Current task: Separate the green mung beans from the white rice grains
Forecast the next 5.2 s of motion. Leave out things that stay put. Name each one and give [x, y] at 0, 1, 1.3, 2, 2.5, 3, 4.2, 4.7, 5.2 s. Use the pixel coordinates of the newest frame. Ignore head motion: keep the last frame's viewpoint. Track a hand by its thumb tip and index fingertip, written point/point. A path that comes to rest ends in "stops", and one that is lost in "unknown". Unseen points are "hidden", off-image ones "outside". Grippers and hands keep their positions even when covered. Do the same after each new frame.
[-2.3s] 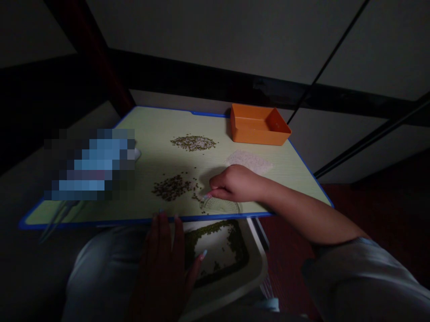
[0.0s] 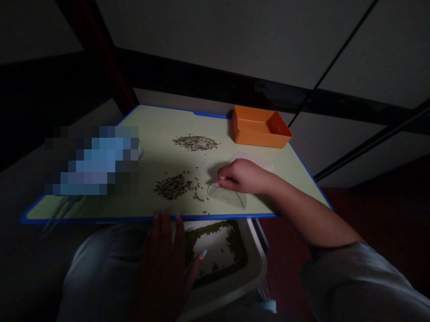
right hand: [215, 186]/[230, 189] [212, 196]/[228, 195] [212, 194]/[227, 194] [214, 184]/[225, 186] [210, 188]/[221, 190] [211, 188]/[225, 190] [210, 187]/[221, 190] stops

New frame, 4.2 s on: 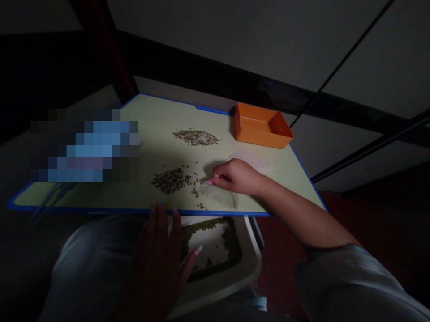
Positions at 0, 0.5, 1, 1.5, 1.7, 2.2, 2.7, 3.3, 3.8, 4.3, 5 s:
clear plastic protractor: [218, 195] [220, 193] [218, 195] [218, 189] [215, 190] [217, 196] [219, 198] [218, 196] [208, 195] [211, 195] [205, 199]
right hand: [209, 183]/[220, 186] [208, 183]/[221, 186] [207, 185]/[219, 187] [208, 178]/[220, 182] [205, 178]/[217, 182] [205, 188]/[217, 190] [208, 191]/[224, 191] [205, 188]/[218, 189] [193, 190]/[208, 187] [198, 194]/[211, 187] [192, 195]/[205, 191]

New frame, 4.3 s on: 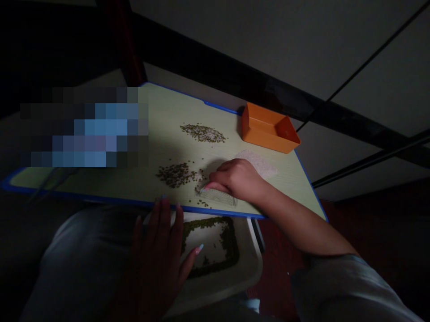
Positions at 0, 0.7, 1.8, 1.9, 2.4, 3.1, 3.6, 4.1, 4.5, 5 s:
clear plastic protractor: [216, 193] [210, 197] [213, 197] [213, 199] [205, 201] [226, 194] [226, 196] [226, 185] [223, 180] [215, 175]
left hand: [196, 244]/[182, 211] [190, 242]/[173, 207] stops
right hand: [205, 191]/[216, 185] [198, 191]/[210, 188] [198, 196]/[207, 189] [198, 197]/[207, 190] [195, 195]/[202, 193] [217, 184]/[226, 185] [216, 188]/[227, 189] [221, 174]/[226, 176] [218, 168]/[225, 171] [209, 164]/[216, 167]

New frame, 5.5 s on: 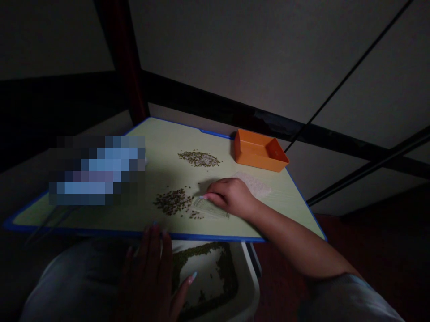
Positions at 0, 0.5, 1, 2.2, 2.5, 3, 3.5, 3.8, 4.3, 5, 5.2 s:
clear plastic protractor: [210, 206] [220, 219] [226, 213] [219, 212] [221, 201] [243, 184] [218, 186] [207, 185] [162, 183] [186, 198] [202, 197]
pile of mixed mung beans and rice: [173, 201] [173, 201] [173, 201] [173, 201] [173, 201] [173, 201] [173, 201] [173, 201] [173, 201] [181, 212] [186, 213]
right hand: [203, 199]/[211, 200] [212, 211]/[226, 211] [217, 204]/[227, 205] [211, 202]/[219, 203] [216, 191]/[223, 192] [238, 173]/[244, 174] [216, 176]/[223, 179] [205, 175]/[213, 176] [150, 179]/[159, 175] [173, 196]/[178, 189] [192, 194]/[198, 192]

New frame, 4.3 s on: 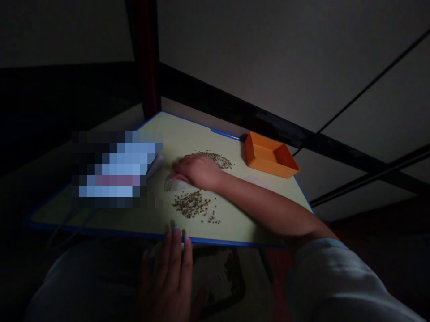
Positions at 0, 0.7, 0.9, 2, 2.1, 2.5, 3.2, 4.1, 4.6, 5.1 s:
clear plastic protractor: [179, 182] [203, 200] [218, 199] [217, 180] [216, 186] [240, 193] [262, 220] [264, 213] stops
pile of mixed mung beans and rice: [192, 205] [199, 213] [204, 215] stops
left hand: [201, 279]/[189, 240] [203, 279]/[190, 242] [203, 277]/[191, 240] [201, 272]/[191, 241] [200, 272]/[191, 241] [204, 271]/[191, 239] [214, 273]/[197, 238] stops
right hand: [169, 178]/[175, 174] [193, 198]/[193, 190] [211, 196]/[213, 193] [212, 173]/[216, 173] [211, 179]/[215, 178] [239, 189]/[242, 190] [252, 214]/[261, 214] [258, 206]/[266, 208] stops

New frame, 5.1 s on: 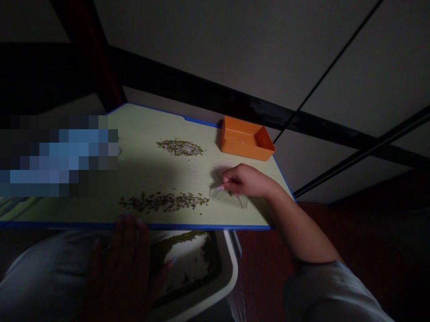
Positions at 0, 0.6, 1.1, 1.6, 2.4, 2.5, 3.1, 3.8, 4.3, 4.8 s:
clear plastic protractor: [228, 196] [227, 195] [224, 197] [224, 200] [221, 201] [220, 201] [220, 200] [218, 203] [216, 201] [214, 204]
right hand: [220, 190]/[229, 192] [220, 186]/[228, 190] [218, 190]/[226, 193] [216, 194]/[227, 196] [212, 193]/[222, 196] [212, 193]/[221, 196] [210, 195]/[220, 197] [206, 196]/[216, 198] [204, 194]/[214, 196] [202, 198]/[213, 200]

